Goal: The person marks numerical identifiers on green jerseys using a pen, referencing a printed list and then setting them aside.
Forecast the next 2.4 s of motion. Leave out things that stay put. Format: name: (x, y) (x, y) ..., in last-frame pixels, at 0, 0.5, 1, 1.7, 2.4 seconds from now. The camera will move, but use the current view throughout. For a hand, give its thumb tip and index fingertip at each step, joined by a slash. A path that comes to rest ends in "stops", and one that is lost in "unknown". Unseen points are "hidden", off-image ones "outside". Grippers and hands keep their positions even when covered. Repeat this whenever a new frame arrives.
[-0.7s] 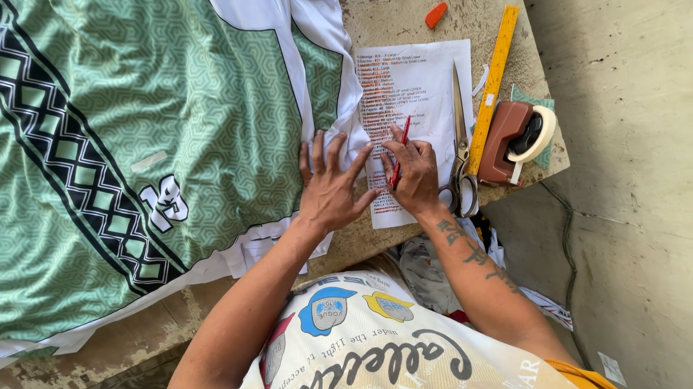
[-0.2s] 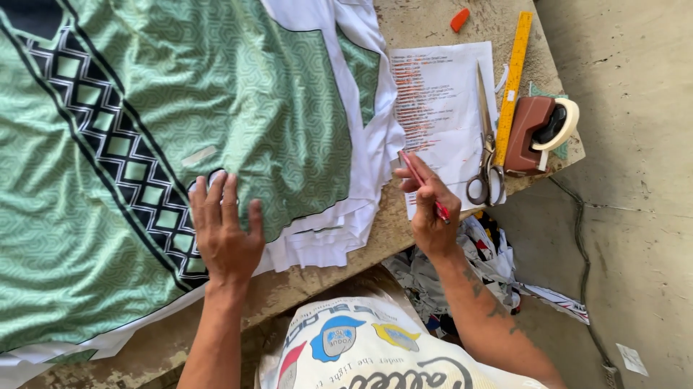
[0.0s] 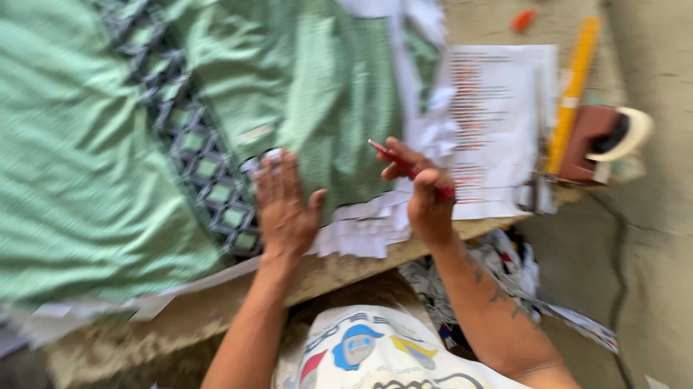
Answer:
red pen: (412, 170) (279, 105) (287, 110) stops
left hand: (324, 191)/(291, 156) (244, 126)/(226, 95) (266, 139)/(239, 98) (264, 139)/(234, 97) (264, 140)/(233, 97)
right hand: (431, 175)/(391, 141) (236, 96)/(263, 105) (254, 103)/(278, 120) (261, 109)/(281, 123) (261, 108)/(281, 120)

